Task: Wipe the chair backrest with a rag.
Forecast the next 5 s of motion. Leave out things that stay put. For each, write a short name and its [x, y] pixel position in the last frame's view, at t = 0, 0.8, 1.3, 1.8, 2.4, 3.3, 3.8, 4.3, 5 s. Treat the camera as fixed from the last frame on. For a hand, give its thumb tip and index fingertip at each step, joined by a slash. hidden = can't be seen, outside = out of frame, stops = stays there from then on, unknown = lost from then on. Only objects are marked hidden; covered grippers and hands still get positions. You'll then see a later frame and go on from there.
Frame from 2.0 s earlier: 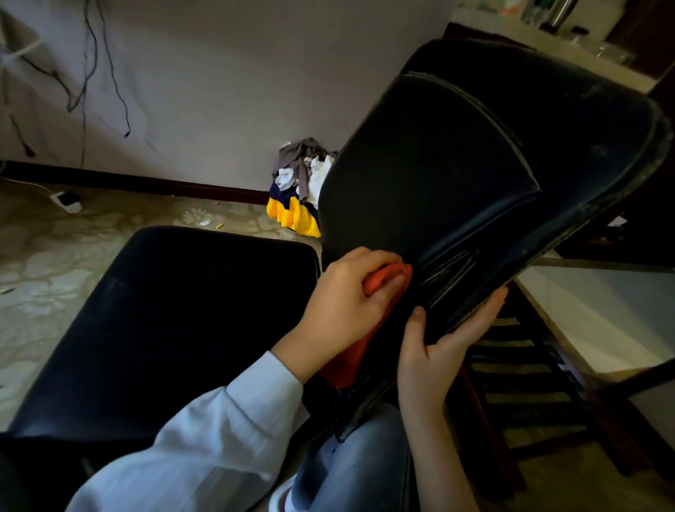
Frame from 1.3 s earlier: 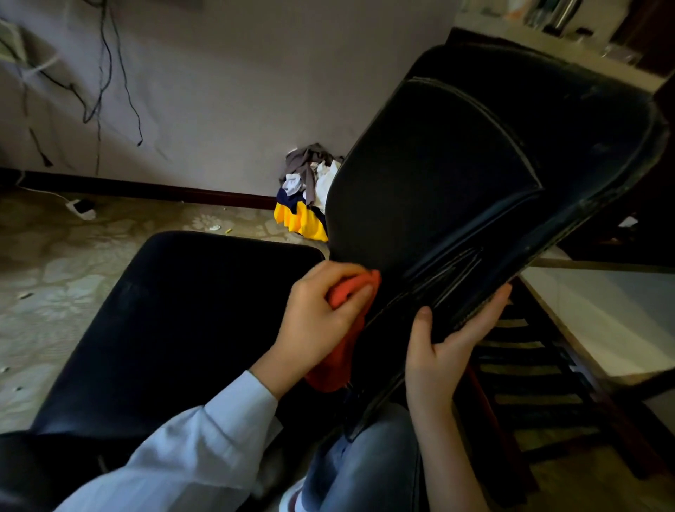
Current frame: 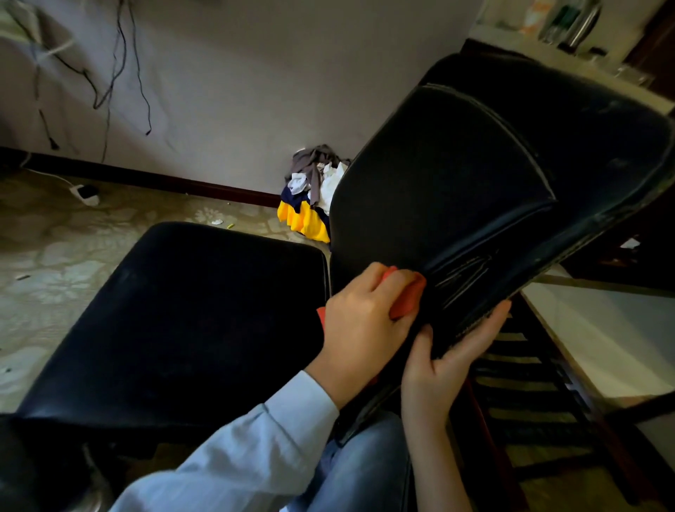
red rag: [388, 306] [352, 346] [353, 330] [303, 383] [331, 363] [326, 394] [314, 441] [349, 333] [324, 386]
left hand: [418, 288]/[417, 269] [375, 315]/[372, 305] [379, 305]/[381, 287] [333, 354]/[338, 346] [353, 325]/[360, 312] [335, 352]/[338, 339] [333, 400]/[339, 392] [370, 322]/[370, 307] [341, 372]/[343, 354]
right hand: [420, 329]/[498, 304] [400, 336]/[480, 316] [392, 331]/[475, 314] [391, 329]/[477, 323] [388, 342]/[462, 319] [372, 372]/[436, 344] [371, 372]/[430, 342] [383, 370]/[441, 340] [382, 373]/[443, 344]

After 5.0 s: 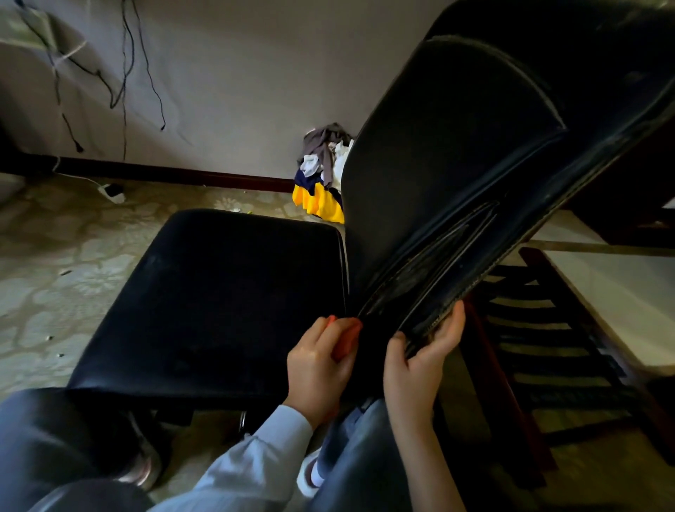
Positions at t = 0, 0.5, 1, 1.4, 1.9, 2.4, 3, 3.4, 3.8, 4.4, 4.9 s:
red rag: [340, 346] [370, 301] [350, 325] [343, 341] [324, 359] [346, 345] [354, 285] [372, 293] [372, 341] [385, 302] [387, 301]
left hand: [356, 333]/[357, 316] [392, 283]/[386, 268] [371, 301]/[370, 288] [355, 321]/[354, 309] [333, 333]/[327, 323] [355, 330]/[357, 319] [379, 279]/[370, 263] [410, 289]/[419, 268] [380, 304]/[383, 284] [424, 277]/[438, 249] [402, 274]/[404, 247]
right hand: [397, 332]/[456, 298] [397, 336]/[447, 298] [399, 340]/[445, 301] [397, 339]/[459, 303] [399, 341]/[460, 305] [400, 342]/[454, 299] [404, 352]/[457, 319] [443, 321]/[486, 281] [436, 325]/[483, 282] [434, 332]/[481, 281] [421, 333]/[475, 288]

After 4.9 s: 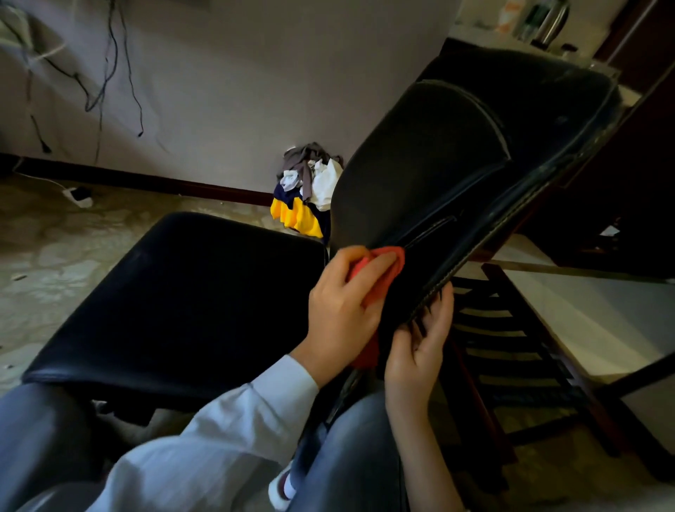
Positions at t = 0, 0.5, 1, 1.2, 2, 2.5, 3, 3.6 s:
red rag: [373, 293] [334, 335] [345, 334] [341, 335] [310, 353] [305, 400] [319, 364] [323, 405]
left hand: [386, 270]/[389, 247] [361, 332]/[371, 309] [355, 318]/[353, 301] [370, 325]/[371, 305] [318, 341]/[318, 326] [328, 381]/[331, 368] [328, 355]/[324, 335] [327, 375]/[326, 359]
right hand: [401, 325]/[447, 283] [405, 323]/[447, 282] [367, 346]/[420, 308] [370, 348]/[420, 309] [354, 364]/[399, 329] [353, 362]/[398, 328] [354, 366]/[395, 330] [355, 368]/[399, 331]

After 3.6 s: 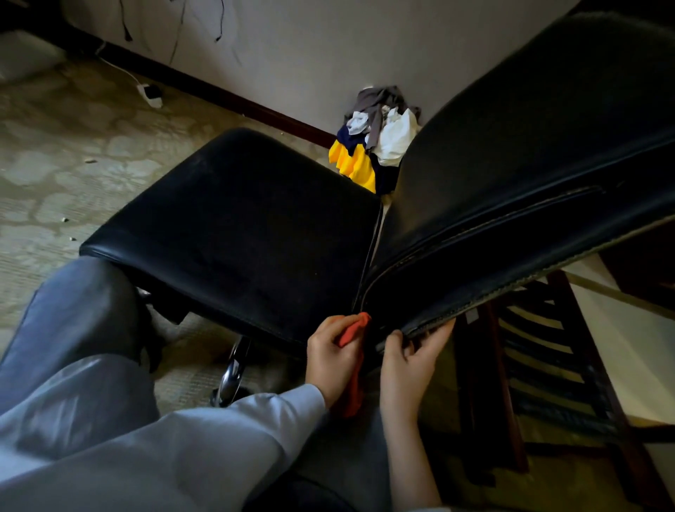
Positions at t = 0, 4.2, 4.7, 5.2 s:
red rag: [352, 357] [453, 293] [629, 187] [515, 263]
left hand: [363, 329]/[366, 313] [489, 275]/[514, 247] outside [561, 256]/[603, 225]

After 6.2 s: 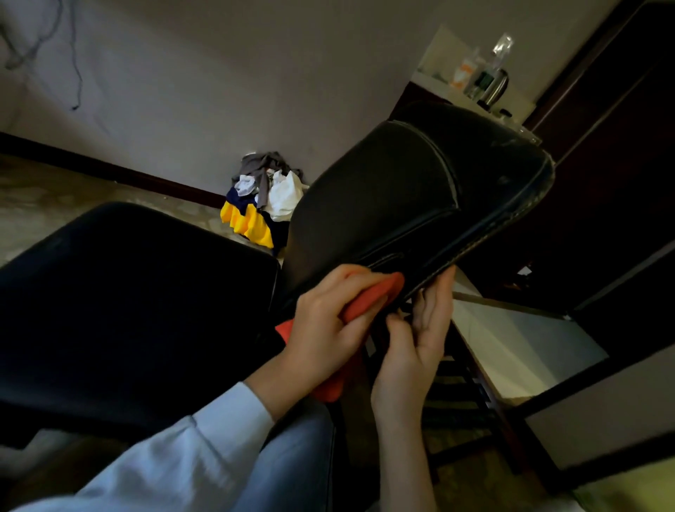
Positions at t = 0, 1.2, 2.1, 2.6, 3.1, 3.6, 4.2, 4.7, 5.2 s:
red rag: [346, 325] [296, 384] [281, 403] [290, 398] [258, 455] [255, 472] [279, 441] [243, 447] [310, 324]
left hand: [381, 291]/[387, 269] [318, 355]/[328, 331] [308, 372]/[307, 353] [303, 371]/[301, 354] [262, 413]/[257, 414] [249, 426]/[243, 434] [281, 386]/[279, 389] [257, 399]/[260, 391] [347, 289]/[342, 266]
right hand: [389, 314]/[445, 262] [362, 340]/[412, 296] [329, 388]/[364, 339] [306, 409]/[340, 360] [292, 424]/[319, 380] [278, 439]/[298, 400] [307, 415]/[312, 389] [316, 391]/[329, 357] [376, 332]/[402, 287]

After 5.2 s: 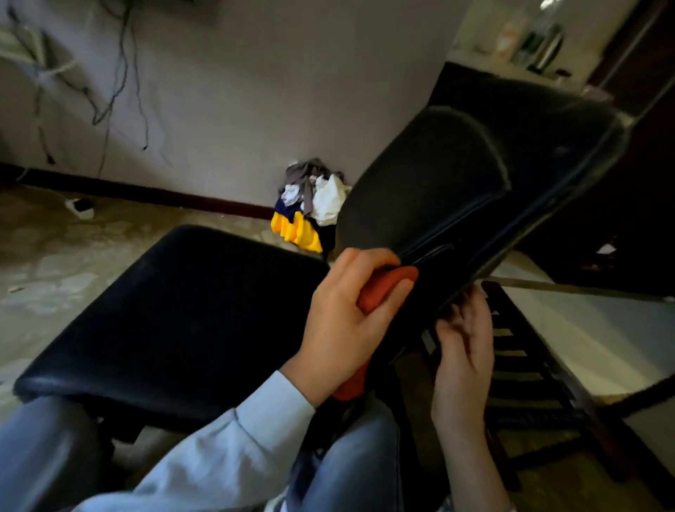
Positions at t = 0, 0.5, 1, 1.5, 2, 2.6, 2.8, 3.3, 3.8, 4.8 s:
red rag: [371, 315] [497, 221] [464, 271] [506, 222] [431, 303] [472, 259] [443, 284] [383, 315] [424, 294] [399, 316]
left hand: [407, 278]/[400, 255] [605, 182]/[619, 151] [512, 243]/[550, 215] [601, 172]/[639, 157] [474, 267]/[508, 265] [529, 215]/[569, 200] [489, 244]/[535, 235] [427, 312]/[450, 314] [471, 263]/[502, 258] [430, 289]/[453, 277]
right hand: [440, 321]/[465, 273] [556, 237]/[615, 176] [533, 243]/[594, 179] [505, 281]/[553, 220] [475, 296]/[523, 234] [447, 327]/[486, 271] [433, 327]/[473, 269] [425, 346]/[457, 288] [412, 354]/[443, 299] [388, 373]/[419, 325]

